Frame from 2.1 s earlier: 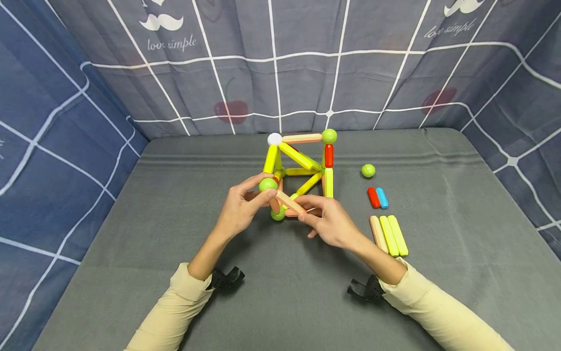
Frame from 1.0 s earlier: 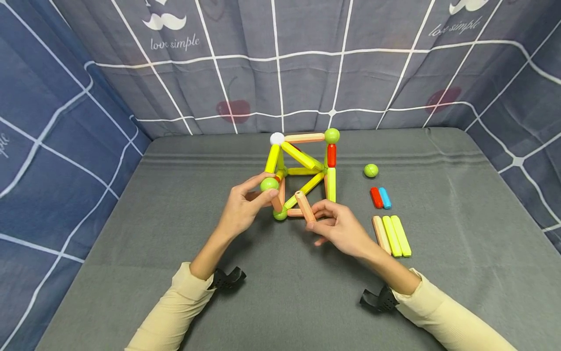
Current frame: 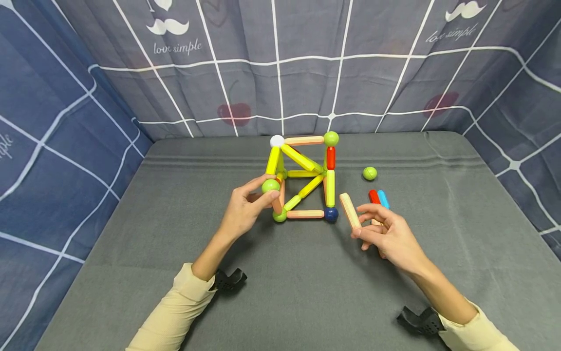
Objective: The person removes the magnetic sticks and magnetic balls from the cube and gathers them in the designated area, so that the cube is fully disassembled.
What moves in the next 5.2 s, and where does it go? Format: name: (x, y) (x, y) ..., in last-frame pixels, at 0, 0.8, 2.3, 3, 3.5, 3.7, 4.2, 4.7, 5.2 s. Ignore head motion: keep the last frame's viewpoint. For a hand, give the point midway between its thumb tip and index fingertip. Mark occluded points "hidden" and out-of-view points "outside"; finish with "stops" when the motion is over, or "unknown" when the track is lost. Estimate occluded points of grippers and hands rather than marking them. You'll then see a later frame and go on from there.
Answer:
long peach magnetic stick: (351, 212) (385, 226) (410, 236) stops
long yellow magnetic stick: (297, 157) (297, 157) (297, 157) (297, 157) (297, 157) (298, 158) (294, 160) (290, 163) (301, 175)
right hand: (353, 222) (380, 222) (408, 226) (380, 201) (312, 170) (304, 167) (296, 168) (290, 167) (304, 173)

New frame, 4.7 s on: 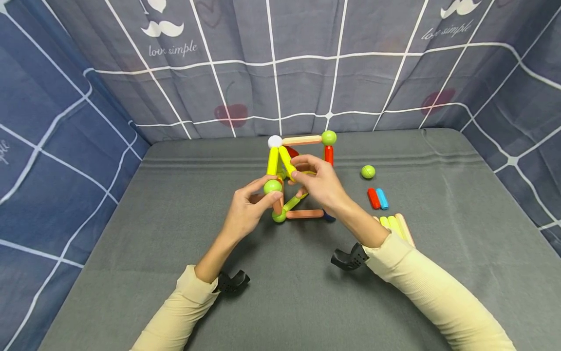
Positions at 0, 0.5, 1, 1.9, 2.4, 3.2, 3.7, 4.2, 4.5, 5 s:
long yellow magnetic stick: (288, 163) (298, 175) (321, 198) (363, 212) (394, 220) (417, 229) (414, 232) stops
right hand: (288, 167) (301, 173) (316, 197) (358, 209) (391, 210) (413, 215) (410, 219) (403, 205) (360, 173) (327, 154)

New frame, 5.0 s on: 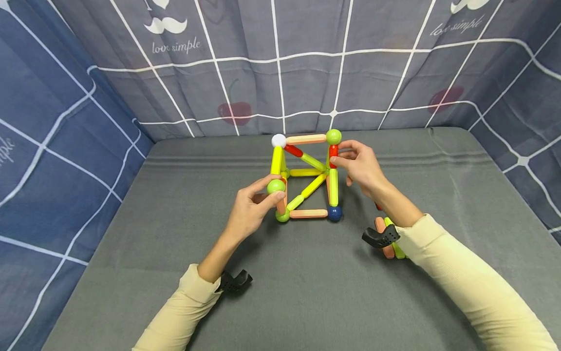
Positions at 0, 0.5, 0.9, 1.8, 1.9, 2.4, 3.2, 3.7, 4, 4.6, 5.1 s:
short red magnetic stick: (334, 156) (335, 156) (340, 156) (354, 156) (357, 160) (384, 179) (394, 197) (390, 197) stops
right hand: (332, 153) (334, 153) (338, 151) (354, 151) (356, 154) (382, 174) (393, 193) (389, 192) (388, 193) (381, 187) (338, 184)

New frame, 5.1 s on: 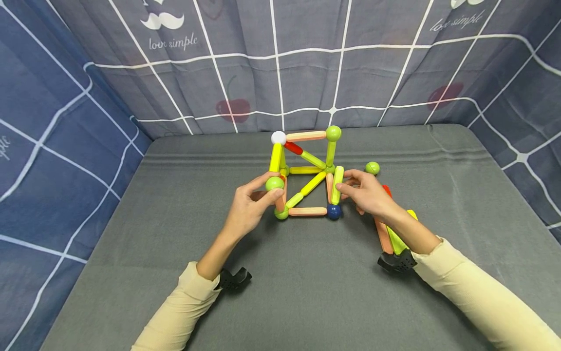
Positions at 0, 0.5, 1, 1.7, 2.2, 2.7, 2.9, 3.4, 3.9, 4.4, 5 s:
long light green magnetic stick: (337, 184) (335, 185) (335, 185) (333, 185) (331, 184) (332, 183) (334, 183) (337, 183) (350, 190) (371, 199) (411, 215)
right hand: (337, 181) (332, 182) (332, 181) (330, 181) (328, 180) (329, 179) (330, 179) (334, 178) (347, 185) (368, 189) (409, 204)

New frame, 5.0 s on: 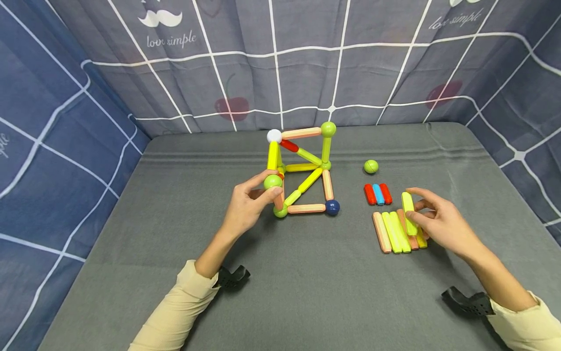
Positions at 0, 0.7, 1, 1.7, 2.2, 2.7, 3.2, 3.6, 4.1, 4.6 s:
long light green magnetic stick: (409, 214) (426, 225) (424, 226) (421, 221) (418, 216) stops
green ball with short red stick: (273, 182) (273, 182) (273, 182) (273, 182) (274, 183) (277, 185) (284, 202) (289, 207) (289, 207) (307, 205)
magnetic stick and ball cube: (302, 172) (302, 172) (302, 171) (302, 171) (302, 171) (302, 173) (299, 180) (297, 183) stops
left hand: (277, 182) (277, 182) (277, 182) (278, 181) (278, 182) (282, 184) (290, 197) (275, 178) (261, 152) (260, 164)
right hand: (408, 202) (423, 214) (423, 215) (367, 205) (321, 197) (321, 199) (326, 204) (325, 204) (331, 208) (334, 195)

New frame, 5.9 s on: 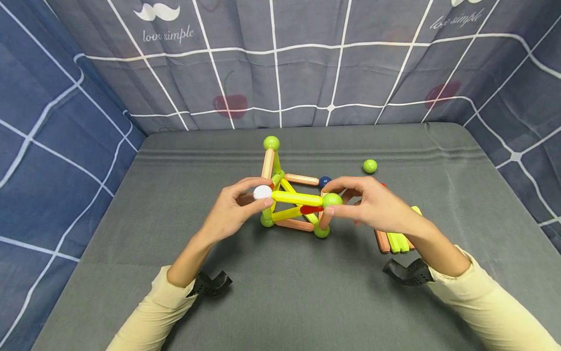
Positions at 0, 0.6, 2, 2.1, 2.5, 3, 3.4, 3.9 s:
green ball with short red stick: (332, 202) (332, 202) (367, 189) (374, 189) (408, 184) (412, 185) (406, 192) (404, 193)
right hand: (323, 204) (324, 206) (358, 190) (366, 189) (399, 184) (404, 183) (397, 192) (395, 193)

